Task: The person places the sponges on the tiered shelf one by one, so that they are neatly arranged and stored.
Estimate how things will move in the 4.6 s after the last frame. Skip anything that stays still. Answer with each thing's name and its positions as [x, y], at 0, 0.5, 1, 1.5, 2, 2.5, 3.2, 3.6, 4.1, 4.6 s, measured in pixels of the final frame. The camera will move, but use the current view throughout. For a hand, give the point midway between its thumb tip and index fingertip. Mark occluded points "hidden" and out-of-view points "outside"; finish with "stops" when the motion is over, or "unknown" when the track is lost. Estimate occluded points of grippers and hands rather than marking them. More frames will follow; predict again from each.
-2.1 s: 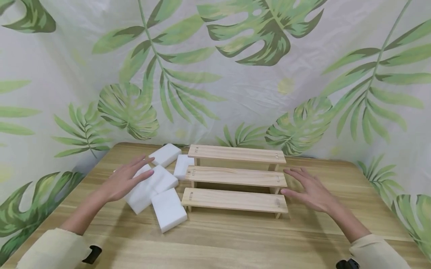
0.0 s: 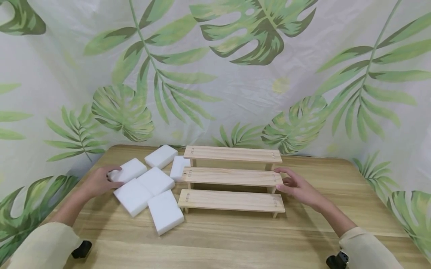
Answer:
white rectangular sponge: [128, 172] [132, 159] [149, 151] [163, 149] [178, 144] [195, 143] [214, 144] [220, 146] [227, 145] [238, 145]
left hand: [116, 176] [120, 163] [136, 155] [148, 153] [163, 148] [178, 147] [197, 147] [203, 148] [210, 147] [220, 148]

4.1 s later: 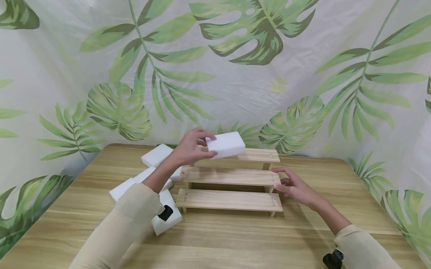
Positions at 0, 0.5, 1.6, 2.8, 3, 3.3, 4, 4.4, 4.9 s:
white rectangular sponge: [226, 145] [237, 145] [254, 150] stops
left hand: [208, 147] [218, 147] [236, 151] [235, 150] [234, 149] [233, 149] [205, 146] [180, 150] [155, 161]

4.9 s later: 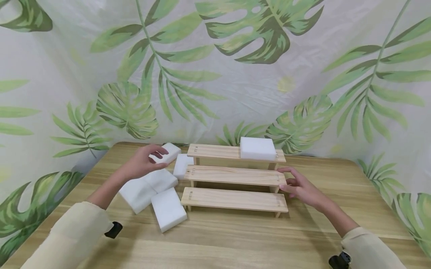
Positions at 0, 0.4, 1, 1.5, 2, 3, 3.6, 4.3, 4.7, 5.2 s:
white rectangular sponge: [137, 194] [137, 194] [135, 194] [133, 186] [133, 182] [131, 179] [133, 166] [146, 156] [156, 153] [168, 149]
left hand: [161, 160] [148, 171] [132, 181] [130, 175] [123, 175] [129, 176] [126, 167] [140, 159] [148, 155] [158, 151]

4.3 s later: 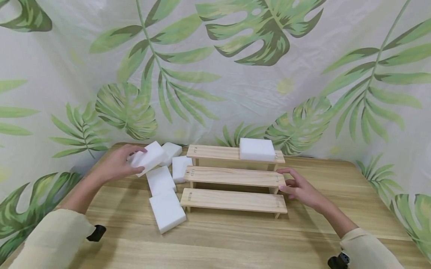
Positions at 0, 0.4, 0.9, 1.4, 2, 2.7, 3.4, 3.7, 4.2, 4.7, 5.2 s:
white rectangular sponge: [147, 158] [157, 155] [168, 151] [178, 147] [190, 147] [198, 147] [212, 146] [217, 146] [220, 147] stops
left hand: [140, 160] [147, 156] [157, 152] [168, 149] [178, 148] [186, 148] [199, 147] [203, 147] stops

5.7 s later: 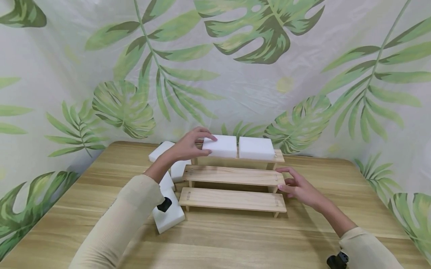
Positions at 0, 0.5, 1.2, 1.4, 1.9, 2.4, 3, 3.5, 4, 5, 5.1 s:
white rectangular sponge: [167, 182] [167, 182] [167, 182] [167, 182] [167, 182] [153, 181] [153, 180] [154, 179] [148, 174] [151, 165] [154, 166]
left hand: [206, 147] [197, 144] [169, 159] [166, 168] [159, 180] [152, 179] [151, 180] [153, 180] [144, 178] [141, 166] [143, 166]

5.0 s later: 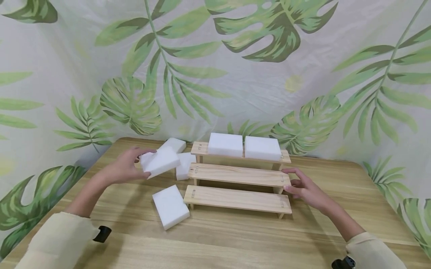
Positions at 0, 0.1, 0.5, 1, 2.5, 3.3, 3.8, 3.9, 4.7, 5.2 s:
white rectangular sponge: [160, 161] [163, 162] [171, 165] [187, 170] [228, 175] [243, 176] [246, 175] [248, 176] [261, 177] [263, 176]
left hand: [147, 163] [149, 163] [155, 166] [170, 171] [209, 176] [222, 177] [227, 177] [228, 178] [240, 180] [241, 178]

